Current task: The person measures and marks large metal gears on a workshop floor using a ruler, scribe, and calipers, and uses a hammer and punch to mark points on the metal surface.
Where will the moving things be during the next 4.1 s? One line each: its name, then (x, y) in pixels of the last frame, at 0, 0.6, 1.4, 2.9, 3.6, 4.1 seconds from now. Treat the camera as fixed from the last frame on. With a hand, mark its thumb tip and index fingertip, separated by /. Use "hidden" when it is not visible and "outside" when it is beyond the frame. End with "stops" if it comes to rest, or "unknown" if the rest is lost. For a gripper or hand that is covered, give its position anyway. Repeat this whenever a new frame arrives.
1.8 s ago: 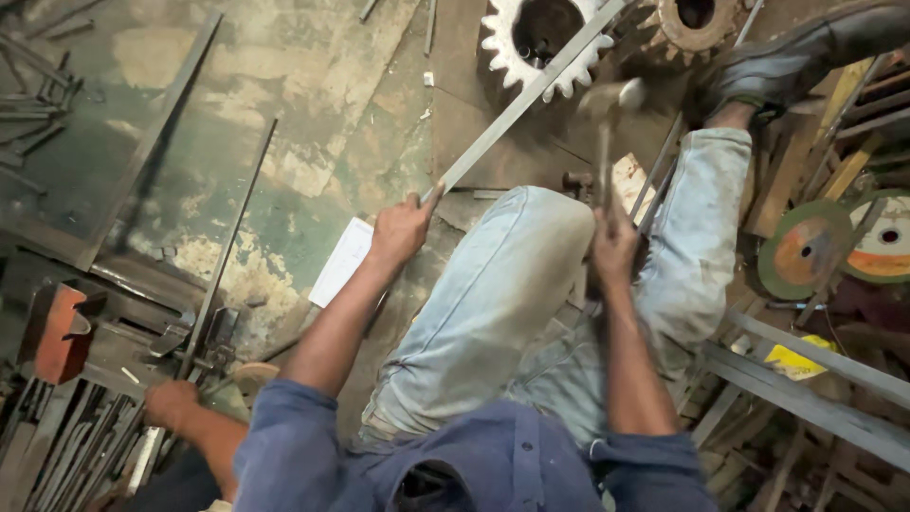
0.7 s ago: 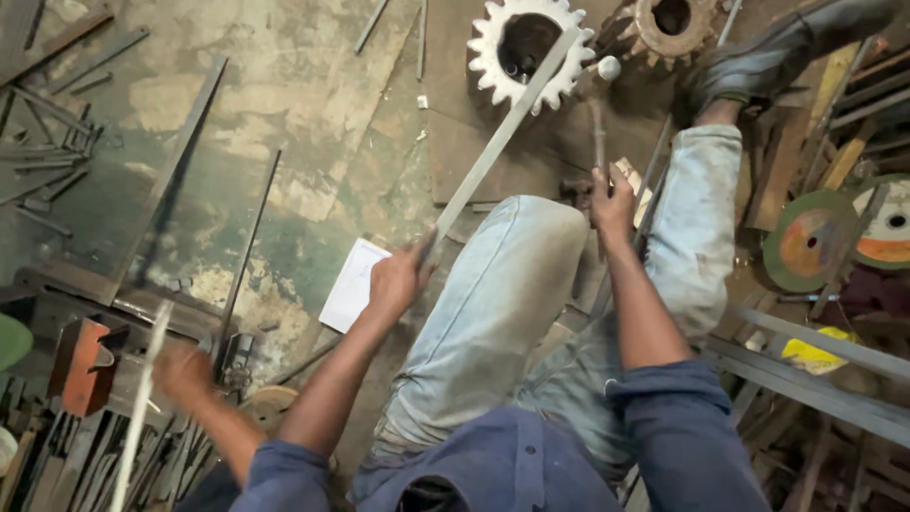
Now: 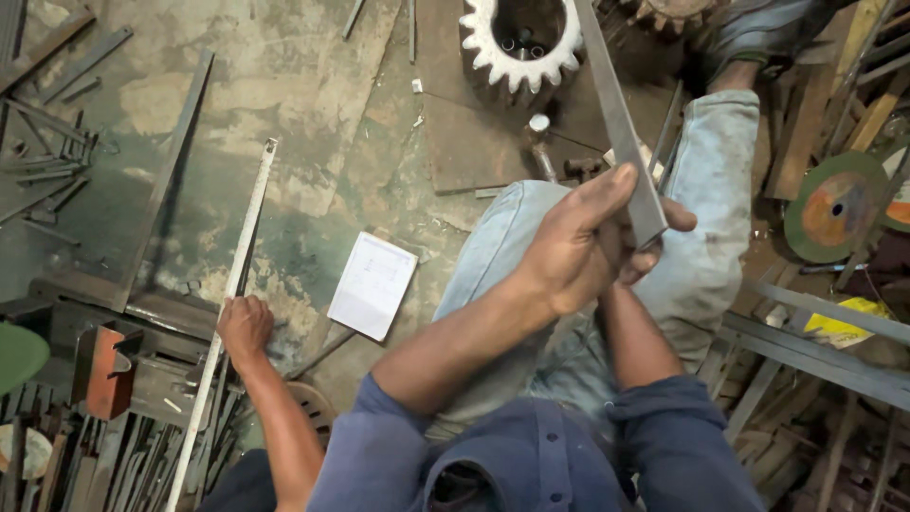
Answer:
ball-peen hammer: (546, 164) (562, 161) (602, 136) (577, 192) (580, 192) (611, 181)
flat steel bar: (611, 100) (558, 71) (544, 63) (419, 130) (379, 146) (379, 146)
left hand: (614, 165)/(644, 195) (533, 149)/(549, 170) (472, 166)/(467, 168) (403, 251)/(394, 249) (266, 195)/(252, 170) (211, 214)/(163, 204)
right hand: (599, 206)/(596, 203) (574, 212)/(568, 212) (598, 190)/(595, 189) (561, 234)/(557, 218) (575, 261)/(562, 254) (627, 228)/(618, 216)

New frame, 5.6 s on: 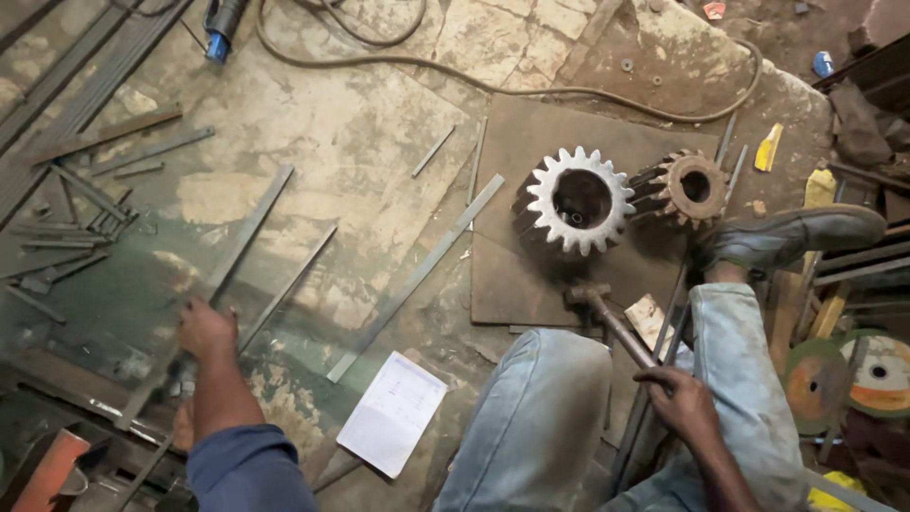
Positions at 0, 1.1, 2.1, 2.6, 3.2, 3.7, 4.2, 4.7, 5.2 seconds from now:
ball-peen hammer: (623, 336) (571, 332) (571, 332) (571, 332) (571, 332) (571, 332) (571, 332) (655, 268) (636, 236)
flat steel bar: (210, 292) (411, 153) (527, 216) (562, 235) (650, 224) (655, 208) (588, 217) (593, 230) (578, 251)
left hand: (234, 307)/(195, 299) (377, 279)/(358, 251) (560, 309)/(532, 286) (535, 290)/(534, 273) (656, 261)/(669, 257) (660, 231)/(685, 237) (562, 287)/(567, 261) (534, 304)/(557, 276) (523, 342)/(537, 307)
right hand: (650, 383)/(641, 373) (597, 410)/(601, 390) (548, 508)/(550, 489) (569, 451)/(562, 435) (572, 410)/(566, 404) (590, 424)/(585, 422) (599, 419)/(594, 421) (669, 366)/(662, 359) (667, 321)/(666, 305)

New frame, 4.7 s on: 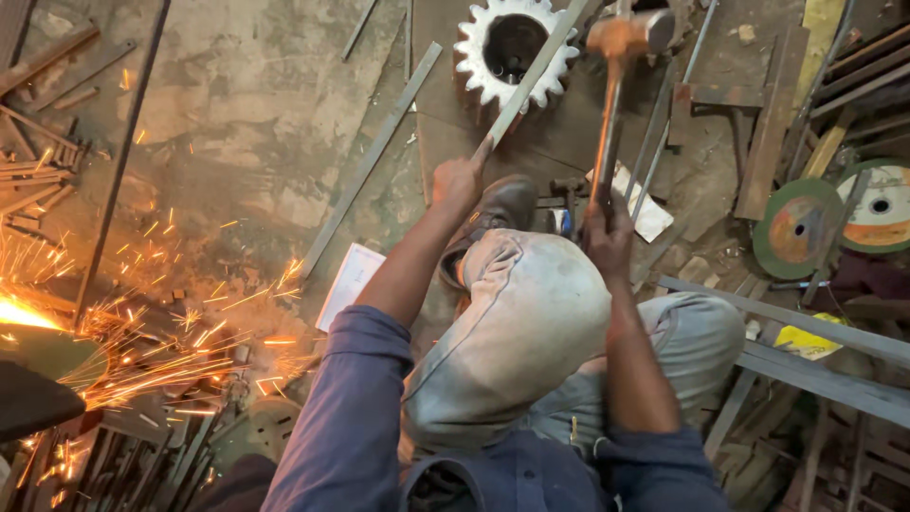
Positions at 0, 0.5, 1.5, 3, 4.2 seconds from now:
ball-peen hammer: (610, 121) (590, 88) (579, 184) (574, 109) (582, 152)
flat steel bar: (529, 82) (513, 108) (574, 40) (495, 135) (487, 170)
left hand: (471, 170)/(490, 137) (462, 209)/(471, 172) (566, 88)/(586, 93) (438, 229)/(437, 227) (421, 250)/(416, 261)
right hand: (590, 205)/(588, 201) (588, 159)/(591, 144) (582, 200)/(590, 186) (586, 154)/(583, 189) (592, 197)/(577, 224)

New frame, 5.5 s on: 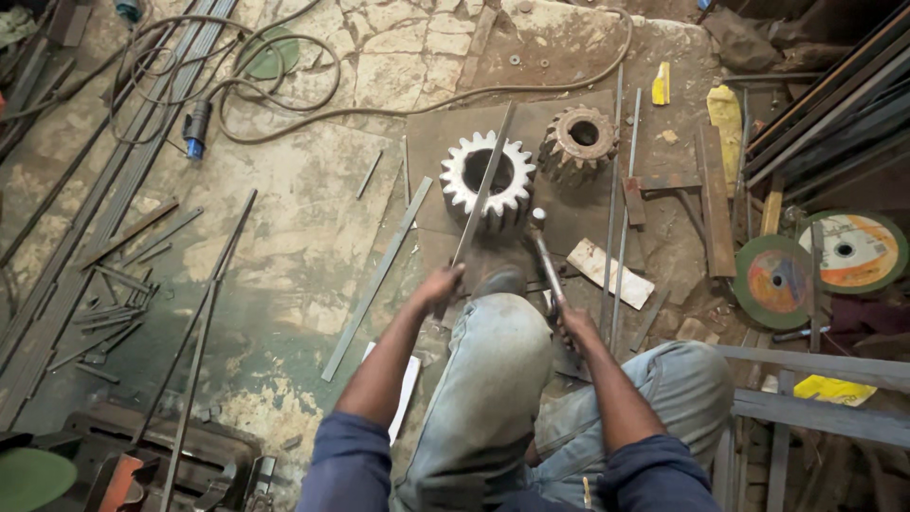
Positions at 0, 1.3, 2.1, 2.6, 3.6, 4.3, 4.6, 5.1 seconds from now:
ball-peen hammer: (549, 270) (550, 275) (532, 212) (558, 233) (564, 262) (543, 206) (545, 215) (552, 254)
flat steel bar: (481, 196) (511, 158) (503, 197) (507, 176) (507, 189) (497, 207) (497, 206) (510, 168)
left hand: (461, 265)/(462, 271) (516, 191)/(540, 192) (493, 238)/(498, 251) (502, 216)/(518, 220) (501, 231)/(508, 238) (480, 261)/(483, 265) (476, 273)/(480, 279) (506, 198)/(526, 196)
right hand: (557, 291)/(558, 321) (560, 295)/(562, 324) (551, 249)/(557, 266) (572, 273)/(570, 300) (568, 297)/(568, 322) (553, 247)/(550, 268) (556, 255)/(559, 271) (560, 280)/(565, 302)

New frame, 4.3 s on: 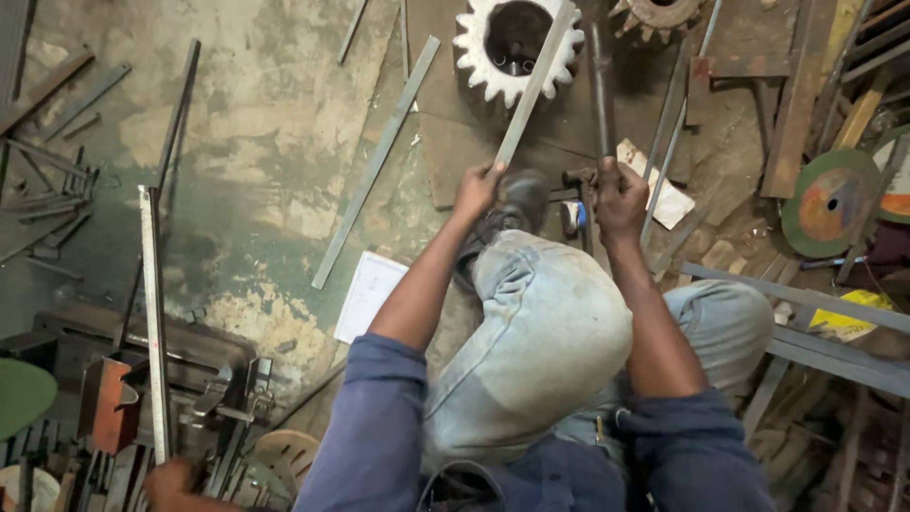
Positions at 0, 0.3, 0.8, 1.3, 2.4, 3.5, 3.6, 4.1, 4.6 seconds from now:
ball-peen hammer: (603, 102) (598, 112) (596, 163) (599, 179) (644, 95) (668, 56) (709, 39) (601, 71) (597, 184)
flat steel bar: (533, 91) (533, 91) (577, 45) (604, 14) (542, 50) (502, 120) (497, 121) (497, 127) (514, 82)
left hand: (503, 164)/(506, 168) (498, 179)/(500, 185) (565, 95)/(592, 91) (603, 47)/(641, 58) (493, 156)/(484, 153) (438, 240)/(429, 239) (439, 237)/(430, 247) (438, 239)/(434, 262) (477, 198)/(478, 199)
right hand: (608, 161)/(595, 187) (604, 169)/(601, 187) (601, 198)/(600, 221) (601, 202)/(599, 224) (639, 183)/(625, 204) (658, 128)/(637, 155) (699, 102)/(668, 121) (599, 119)/(605, 145) (589, 220)/(595, 242)

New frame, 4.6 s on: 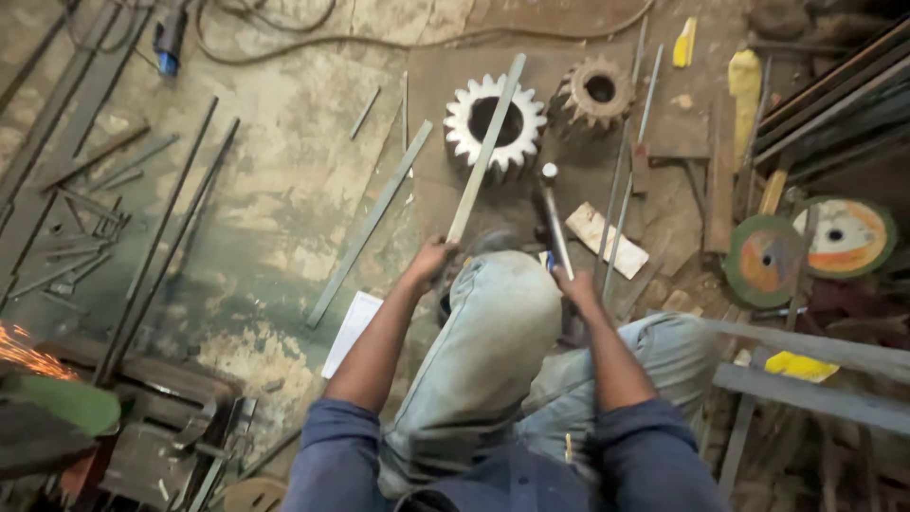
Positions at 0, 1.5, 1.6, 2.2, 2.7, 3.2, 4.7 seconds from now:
ball-peen hammer: (557, 235) (555, 231) (556, 230) (571, 197) (553, 127) (553, 210) (564, 227)
flat steel bar: (485, 151) (520, 74) (523, 75) (486, 132) (464, 168) (460, 136) (500, 134)
left hand: (455, 242)/(456, 244) (523, 88)/(569, 84) (522, 92)/(564, 92) (446, 228)/(437, 227) (403, 268)/(397, 267) (426, 233)/(424, 252) (494, 173)/(501, 161)
right hand: (553, 264)/(560, 285) (552, 272)/(555, 289) (553, 272)/(555, 289) (572, 244)/(571, 264) (560, 176)/(567, 185) (558, 250)/(575, 254) (549, 269)/(562, 275)

